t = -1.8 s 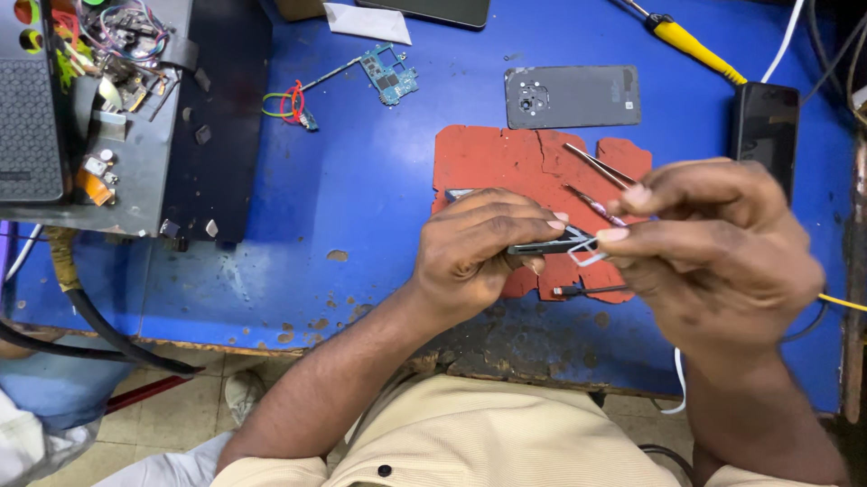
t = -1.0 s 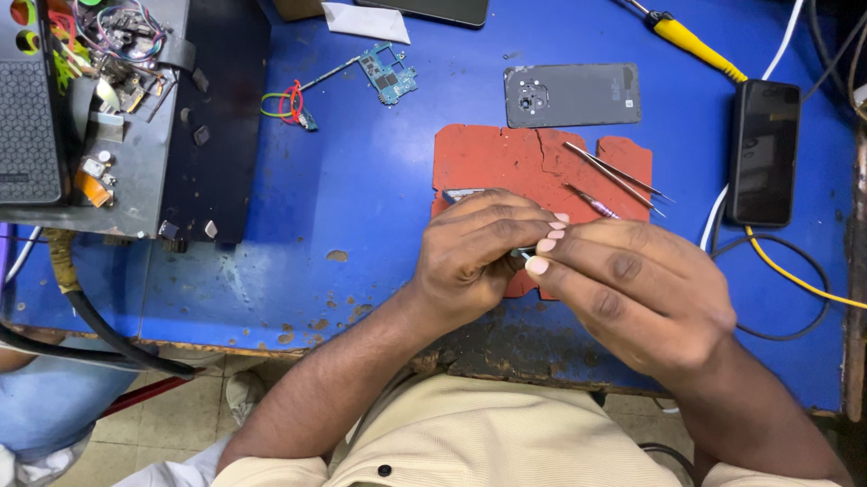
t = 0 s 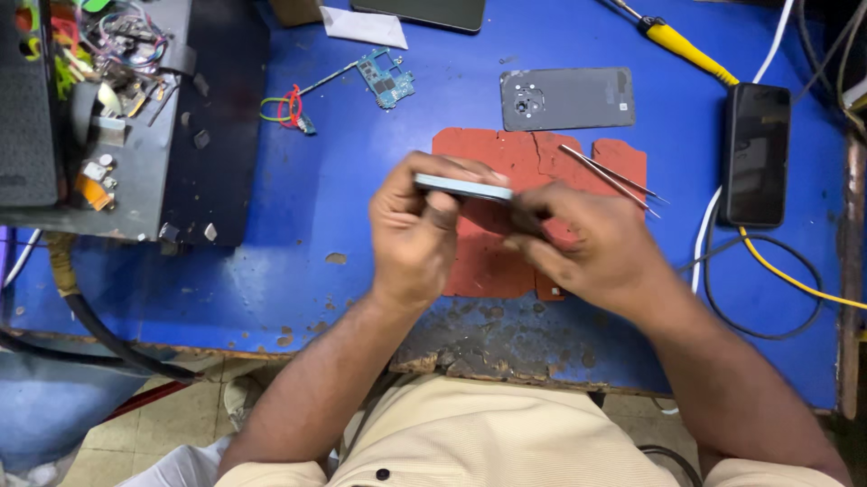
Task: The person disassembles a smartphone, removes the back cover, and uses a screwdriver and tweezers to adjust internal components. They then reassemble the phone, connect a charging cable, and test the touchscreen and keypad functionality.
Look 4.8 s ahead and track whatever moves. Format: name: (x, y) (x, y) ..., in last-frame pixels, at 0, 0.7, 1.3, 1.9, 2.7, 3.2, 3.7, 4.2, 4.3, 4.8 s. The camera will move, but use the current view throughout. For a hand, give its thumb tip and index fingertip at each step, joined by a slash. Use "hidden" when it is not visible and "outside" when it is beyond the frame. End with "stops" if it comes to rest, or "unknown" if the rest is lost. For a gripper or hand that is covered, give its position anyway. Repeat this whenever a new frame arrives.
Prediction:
smartphone with light blue frame: (465, 191) (499, 229) (490, 224) (487, 218) (496, 217) (500, 215) (485, 192) (487, 201) (481, 199) (496, 170)
grey phone back cover: (568, 99) (553, 107) (630, 104) (617, 128) (490, 213) (495, 211) (483, 187) hidden hidden hidden
left hand: (449, 195)/(470, 182) (437, 154)/(458, 152) (424, 153)/(454, 155) (418, 154)/(456, 153) (414, 150)/(456, 148) (460, 201)/(459, 148) (440, 178)/(460, 152) (459, 194)/(451, 181) (453, 190)/(444, 178) (451, 153)/(436, 131)
right hand: (510, 239)/(513, 202) (559, 133)/(560, 49) (704, 109)/(630, 84) (626, 149)/(560, 122) (499, 276)/(459, 229) (500, 271)/(459, 217) (539, 215)/(513, 194) (534, 232)/(528, 193) (535, 229)/(530, 191) (544, 210)/(541, 163)

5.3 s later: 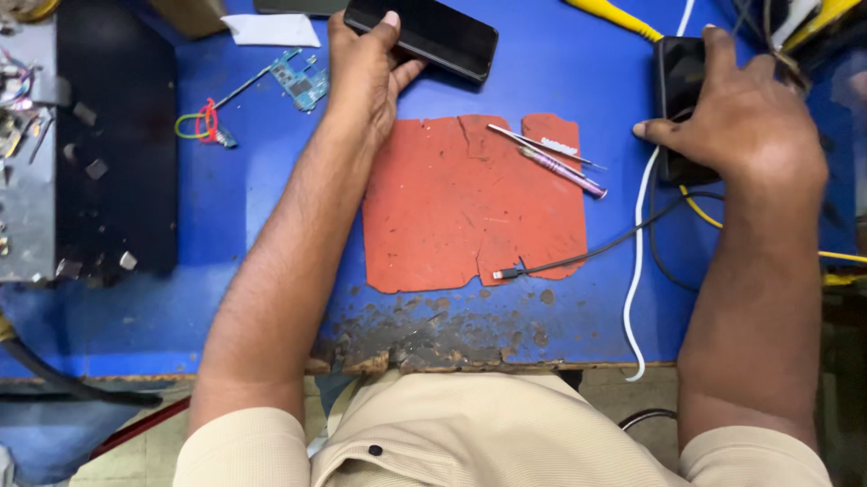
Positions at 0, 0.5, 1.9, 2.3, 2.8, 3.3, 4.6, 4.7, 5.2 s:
smartphone with light blue frame: (423, 30) (417, 12) (402, 5) stops
dark green smartphone with rose wallpaper: (685, 101) (761, 46) (403, 113) (382, 115) (381, 115) (415, 119) (434, 119) stops
black phone case: (685, 101) (761, 46) (403, 113) (382, 115) (381, 115) (415, 119) (434, 119) stops
black charging cable: (585, 256) (585, 256) (517, 271) (470, 229) (493, 248) (523, 247) stops
metal tweezers: (542, 146) (542, 146) (542, 146) (542, 146) (542, 146) (503, 127) (598, 76) stops
pink precision screwdriver: (564, 172) (564, 172) (564, 172) (564, 172) (564, 172) (558, 160) (615, 161) stops
small white serrated strip: (559, 145) (559, 145) (559, 145) (559, 145) (559, 145) hidden (589, 112) (593, 98) (593, 98)
left hand: (393, 14)/outside outside (326, 89)/(420, 66) (301, 91)/(405, 64) (301, 101)/(412, 71) (347, 103)/(444, 81) (367, 94)/(465, 89) stops
right hand: (645, 140)/(725, 32) (722, 90)/(821, 15) (518, 287)/(506, 261) (463, 231)/(462, 223) (462, 220)/(465, 217) (526, 187)/(534, 149) (604, 84)/(622, 72) (605, 83)/(610, 78) (563, 108)/(555, 104)

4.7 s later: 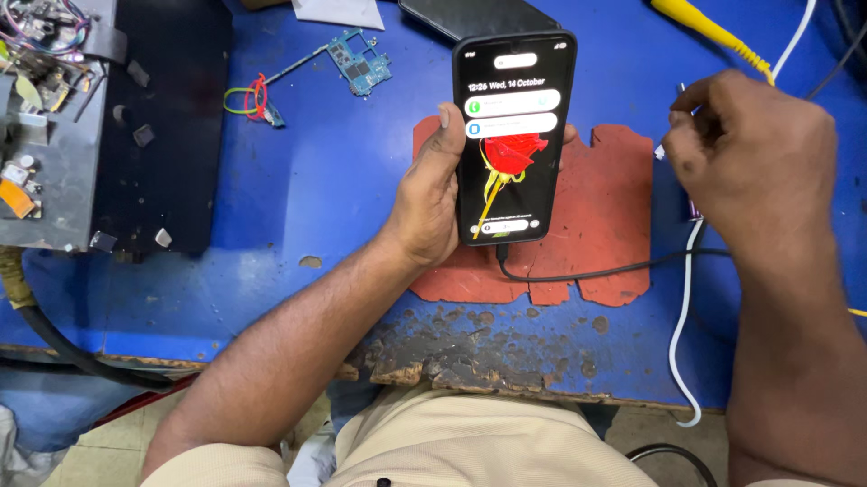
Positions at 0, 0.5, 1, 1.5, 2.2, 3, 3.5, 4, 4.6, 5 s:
right hand: (685, 116)/(692, 112) (639, 139)/(631, 134) (625, 153)/(616, 147) (622, 158)/(614, 153) (616, 157)/(605, 148) (609, 159)/(601, 154) (586, 175)/(582, 171) (584, 176)/(584, 173) (582, 178)/(583, 173) (594, 160)/(590, 154)

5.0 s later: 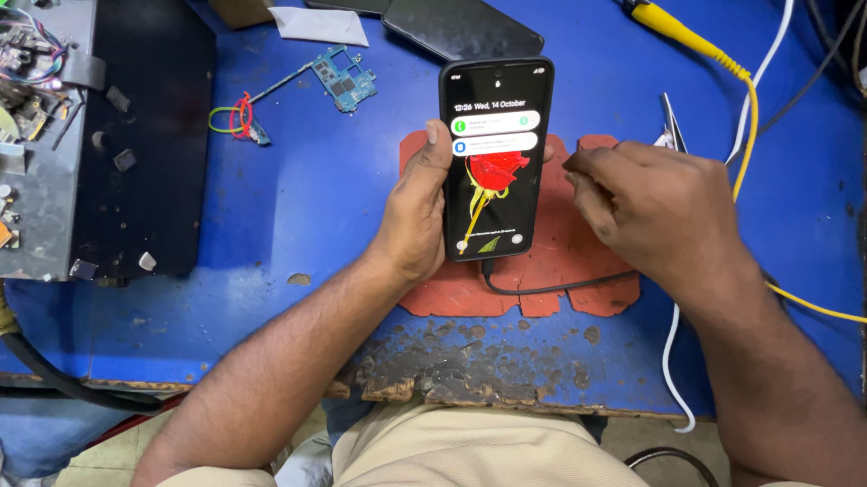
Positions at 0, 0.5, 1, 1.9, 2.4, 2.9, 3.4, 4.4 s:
dark green smartphone with rose wallpaper: (493, 158) (494, 161) (484, 164) (486, 165) (497, 168) (496, 159) (489, 149) (491, 122)
black phone case: (493, 158) (494, 161) (484, 164) (486, 165) (497, 168) (496, 159) (489, 149) (491, 122)
left hand: (431, 122)/(511, 125) (432, 120)/(513, 128) (414, 117)/(522, 119) (417, 118)/(520, 118) (433, 122)/(526, 119) (425, 120)/(493, 117) (415, 113)/(505, 95) (417, 103)/(529, 97)
right hand: (579, 172)/(575, 166) (557, 202)/(533, 152) (580, 172)/(572, 134) (569, 222)/(521, 198) (579, 179)/(575, 124) (582, 176)/(561, 134) (572, 217)/(529, 194) (531, 218)/(578, 231)

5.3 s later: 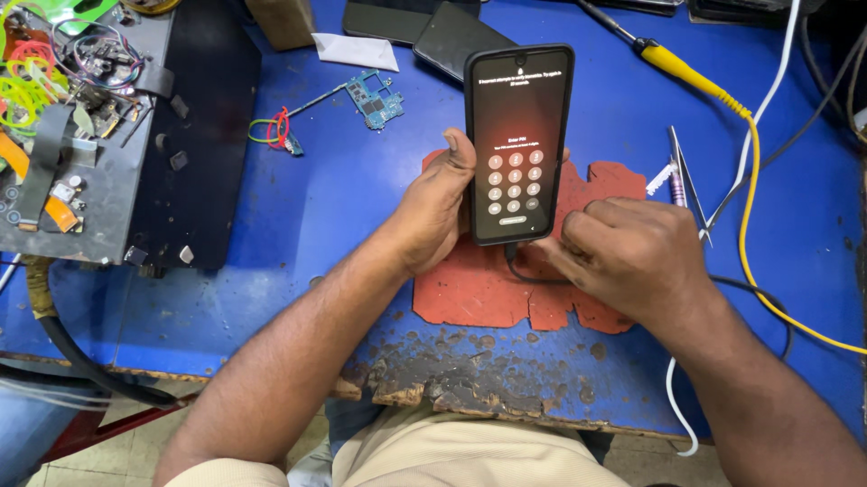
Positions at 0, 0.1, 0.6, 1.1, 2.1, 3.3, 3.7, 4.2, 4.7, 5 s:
dark green smartphone with rose wallpaper: (516, 145) (511, 145) (508, 144) (508, 139) (514, 147) (516, 149) (492, 119) (499, 125) (491, 149) (519, 148)
black phone case: (516, 145) (511, 145) (508, 144) (508, 139) (514, 147) (516, 149) (492, 119) (499, 125) (491, 149) (519, 148)
black charging cable: (558, 281) (558, 281) (558, 281) (558, 281) (558, 281) (558, 281) (562, 237) (576, 225) (585, 231) (732, 212)
left hand: (454, 128)/(536, 143) (451, 125)/(532, 140) (445, 129)/(512, 136) (443, 124)/(510, 130) (453, 134)/(522, 135) (456, 137)/(526, 143) (445, 133)/(509, 118) (421, 118)/(493, 108) (390, 93)/(452, 100) (431, 117)/(478, 101)
right hand: (540, 243)/(586, 251) (539, 245)/(584, 250) (560, 225)/(568, 220) (559, 250)/(538, 235) (573, 250)/(554, 234) (585, 200)/(592, 180) (527, 237)/(551, 217) (548, 222)/(571, 214) (563, 223)/(582, 220) (575, 198)/(607, 112)

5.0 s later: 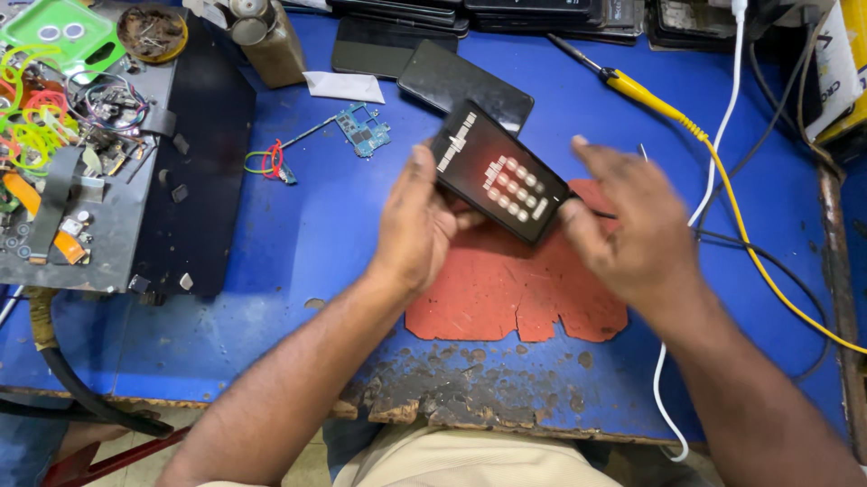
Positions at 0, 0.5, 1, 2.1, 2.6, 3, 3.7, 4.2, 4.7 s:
dark green smartphone with rose wallpaper: (499, 172) (532, 196) (525, 209) (507, 238) (517, 247) (508, 261) (670, 204) (611, 229) (596, 238)
black phone case: (499, 172) (530, 194) (525, 207) (507, 231) (514, 243) (506, 260) (477, 217) (428, 193) (428, 193)
left hand: (414, 147)/(458, 129) (442, 170)/(490, 178) (442, 174)/(480, 179) (450, 157)/(476, 199) (471, 180)/(493, 180) (490, 189)/(488, 189) (444, 168)/(442, 169) (408, 133)/(403, 129) (531, 242)/(536, 267)
right hand: (553, 216)/(576, 137) (521, 267)/(568, 145) (515, 275)/(545, 163) (519, 272)/(516, 190) (513, 286)/(527, 205) (486, 310)/(497, 207) (779, 161)/(645, 134) (688, 162)/(580, 156) (668, 175)/(577, 156)

